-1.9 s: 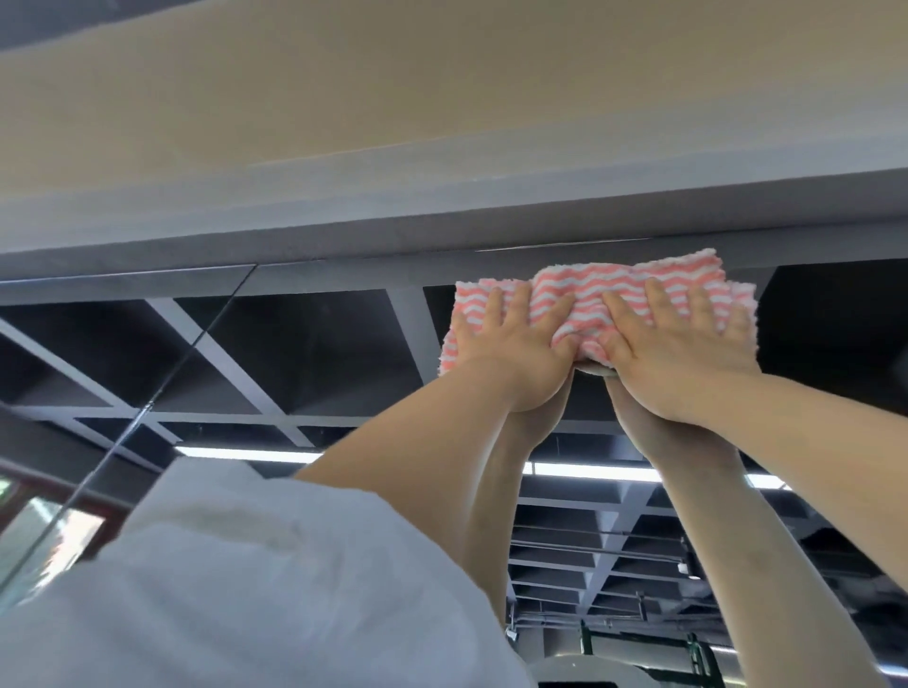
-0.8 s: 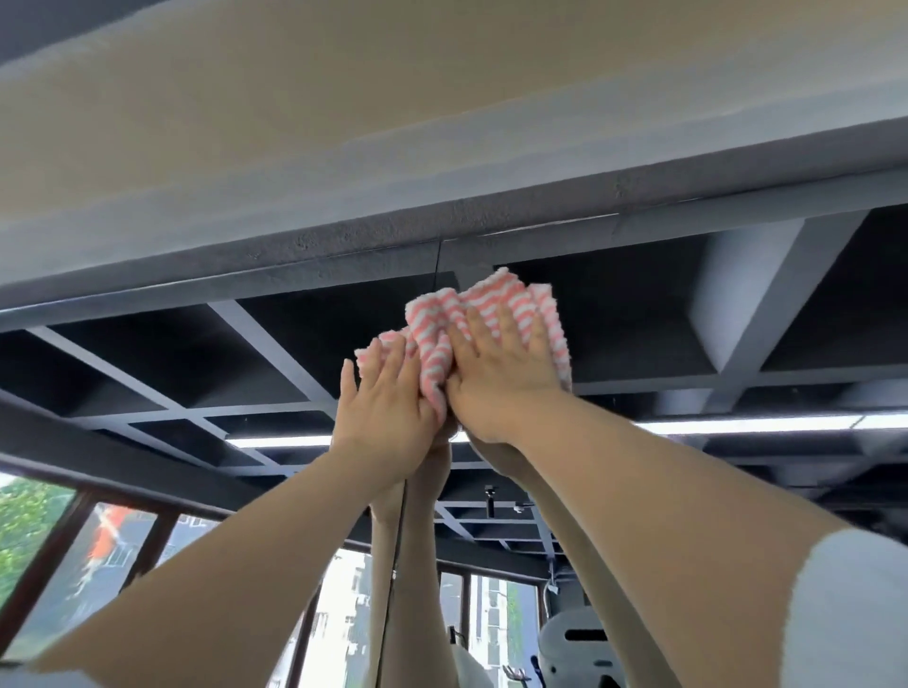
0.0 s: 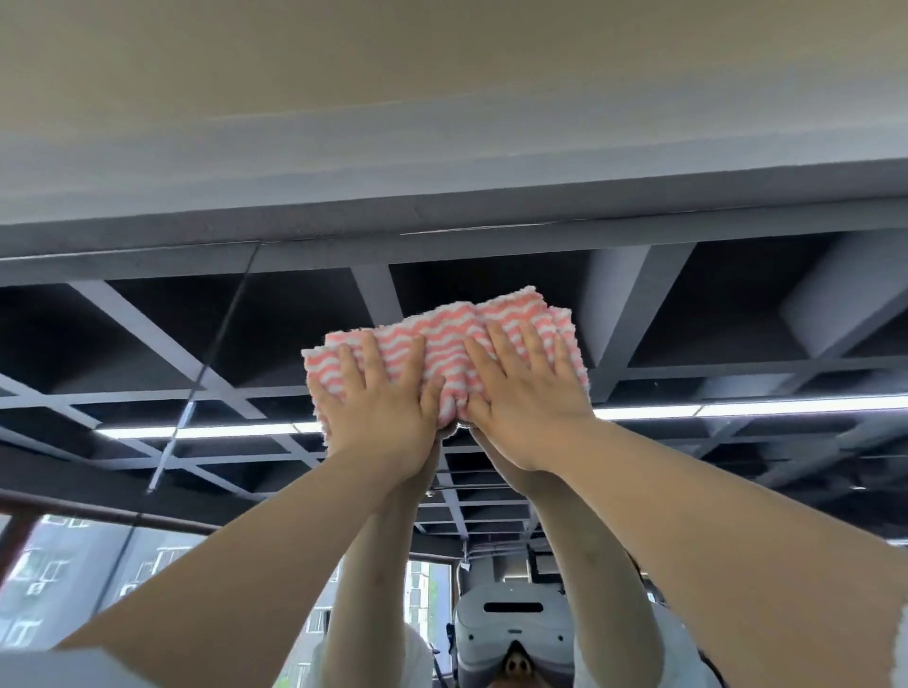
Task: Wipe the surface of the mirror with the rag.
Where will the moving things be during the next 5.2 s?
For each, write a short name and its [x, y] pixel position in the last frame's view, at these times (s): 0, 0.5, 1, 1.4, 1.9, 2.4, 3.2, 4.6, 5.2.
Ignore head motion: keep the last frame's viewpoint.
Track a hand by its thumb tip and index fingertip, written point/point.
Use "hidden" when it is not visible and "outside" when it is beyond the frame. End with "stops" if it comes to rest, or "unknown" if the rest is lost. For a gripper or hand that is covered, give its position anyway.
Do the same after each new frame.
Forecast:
pink and white striped rag: [447, 363] [734, 399] [648, 435] [414, 453] [233, 536] [376, 567] [684, 621] [518, 564] outside
left hand: [432, 371]/[415, 324] [745, 418]/[703, 349] [630, 449]/[608, 381] [380, 481]/[376, 405] [189, 589]/[182, 503] [362, 598]/[323, 527] [699, 653]/[644, 546] [481, 656]/[453, 563] outside
right hand: [458, 385]/[472, 324] [787, 427]/[750, 353] [671, 485]/[662, 401] [400, 478]/[414, 401] [199, 591]/[213, 497] [393, 622]/[400, 537] outside/[699, 579] [507, 572]/[544, 471] outside

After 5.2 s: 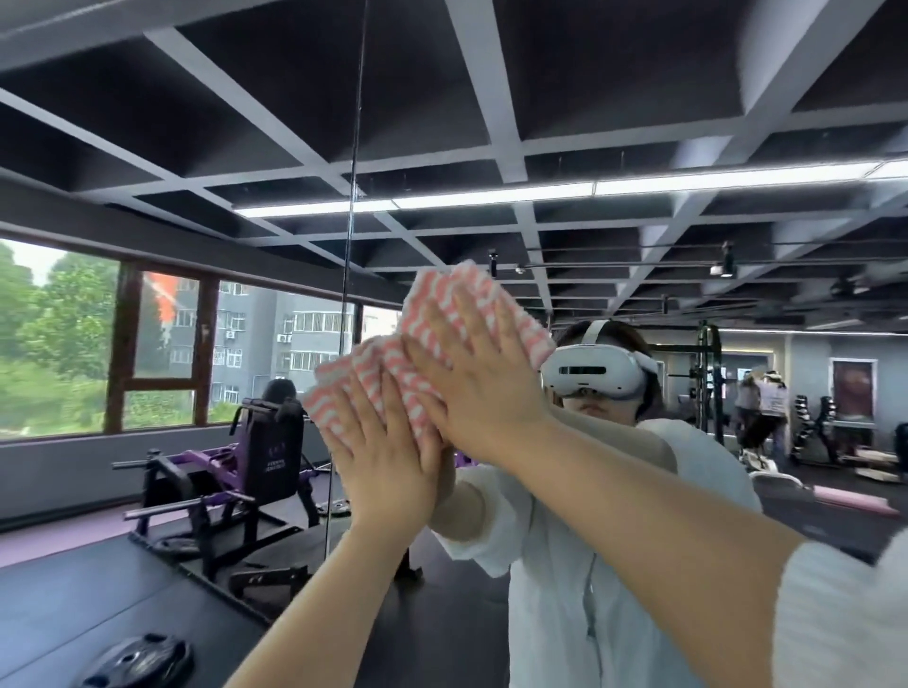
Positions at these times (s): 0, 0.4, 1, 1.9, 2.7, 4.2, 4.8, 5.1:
pink and white striped rag: [427, 363] [515, 355] outside [801, 378] [420, 455] outside [573, 580] [434, 581]
left hand: [419, 409]/[379, 379] [526, 396]/[475, 349] outside/[905, 153] [784, 404]/[765, 333] [415, 497]/[376, 436] outside [540, 612]/[520, 531] [413, 636]/[379, 568]
right hand: [407, 381]/[395, 322] [527, 366]/[515, 310] outside [811, 392]/[859, 343] [410, 487]/[415, 421] outside [563, 614]/[599, 537] [427, 634]/[421, 555]

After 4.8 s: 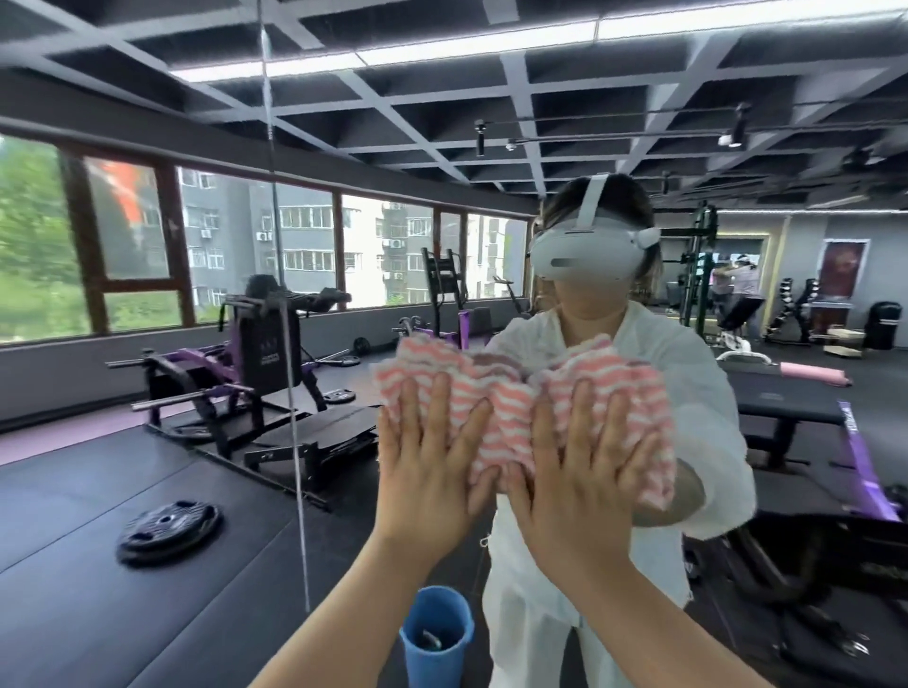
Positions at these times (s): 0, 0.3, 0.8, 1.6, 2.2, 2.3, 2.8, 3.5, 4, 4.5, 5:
pink and white striped rag: [524, 420] [396, 430] [408, 508] [829, 527] outside outside [815, 614] [703, 446] [597, 667] [494, 553] [393, 434]
left hand: [492, 448]/[475, 380] [378, 475]/[343, 421] [405, 547]/[375, 508] [821, 571]/[833, 499] [888, 480]/[899, 386] outside [782, 641]/[835, 581] [664, 491]/[645, 402] outside/[546, 650] [467, 597]/[442, 531] [360, 481]/[322, 436]
right hand: [513, 448]/[550, 380] [391, 473]/[381, 407] [432, 547]/[400, 492] [837, 577]/[889, 544] [887, 461]/outside outside [801, 661]/[851, 603] [670, 470]/[722, 394] outside/[586, 663] [487, 573]/[467, 518] [382, 442]/[373, 383]

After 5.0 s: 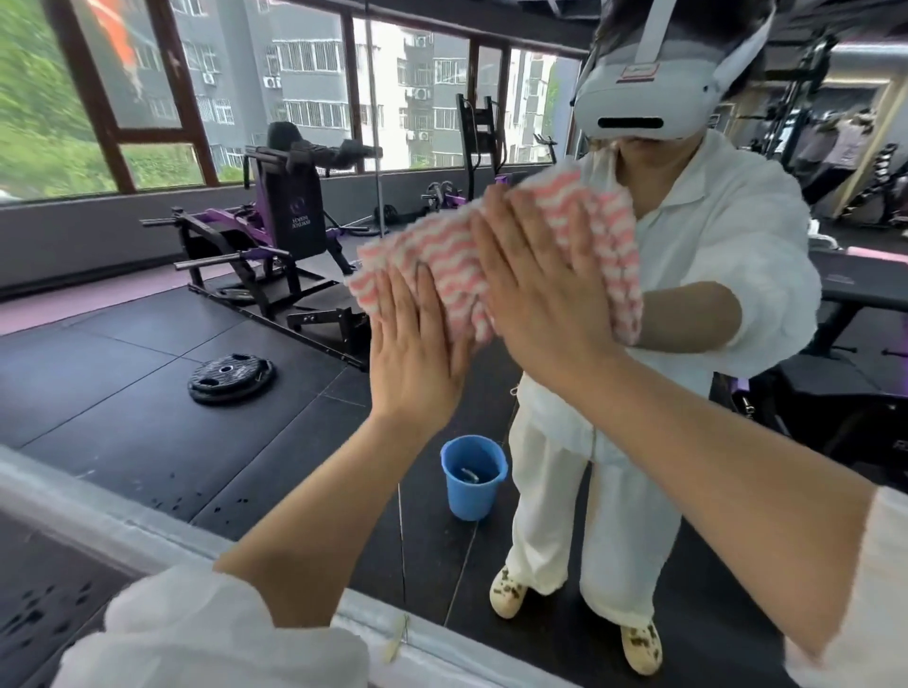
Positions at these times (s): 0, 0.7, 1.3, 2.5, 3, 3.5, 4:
pink and white striped rag: [499, 265] [468, 483] [570, 464] [741, 497] [907, 460] [807, 604] outside
left hand: [460, 317]/[412, 269] [462, 536]/[426, 475] [521, 507]/[501, 446] [675, 505]/[655, 471] [814, 479]/[882, 434] [743, 614]/[812, 585] outside
right hand: [489, 272]/[484, 199] [476, 507]/[432, 473] [607, 486]/[569, 444] [829, 546]/[795, 469] outside outside/[850, 611] outside

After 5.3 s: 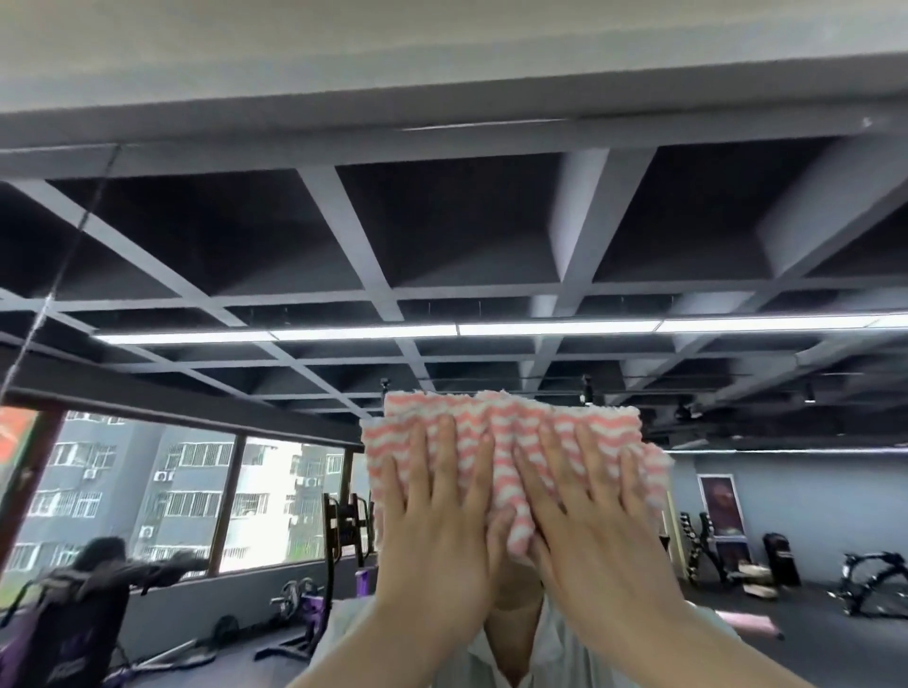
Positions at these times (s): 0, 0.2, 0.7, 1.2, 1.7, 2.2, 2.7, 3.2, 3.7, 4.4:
pink and white striped rag: [511, 471] [508, 402] [507, 413] [508, 361] [469, 229] [444, 154] [620, 144] [817, 159] [765, 176] [435, 240]
left hand: [499, 483]/[475, 422] [489, 407]/[466, 352] [486, 483]/[477, 375] [500, 367]/[479, 312] [466, 235]/[452, 183] [433, 154]/[409, 123] [621, 148]/[597, 115] [812, 162]/[804, 120] [742, 183]/[738, 138] [407, 255]/[400, 214]
right hand: [516, 512]/[527, 442] [515, 430]/[525, 381] [522, 487]/[513, 375] [521, 383]/[522, 348] [477, 256]/[478, 193] [450, 170]/[455, 133] [625, 169]/[631, 115] [829, 177]/[839, 126] [766, 184]/[767, 142] [422, 257]/[423, 207]

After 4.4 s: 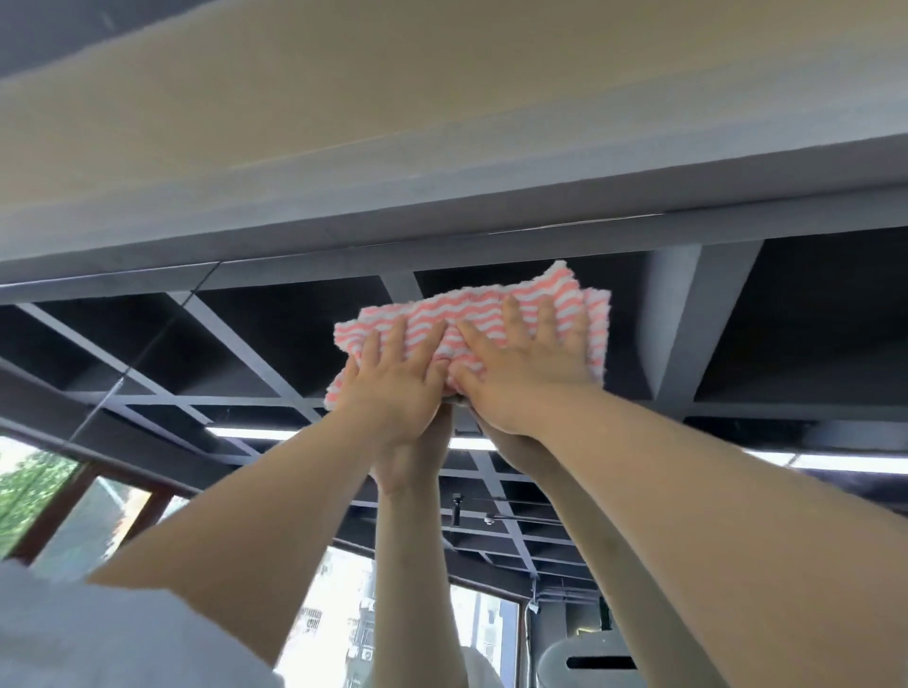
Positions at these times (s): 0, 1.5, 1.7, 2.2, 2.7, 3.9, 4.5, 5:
pink and white striped rag: [472, 340] [445, 398] [517, 403] [880, 380] outside outside [648, 676] outside
left hand: [441, 356]/[439, 313] [426, 385]/[391, 346] [499, 392]/[459, 347] outside/[843, 303] outside outside outside/[537, 635] outside
right hand: [451, 358]/[460, 305] [462, 419]/[458, 354] [554, 416]/[536, 352] outside outside outside outside/[654, 595] outside

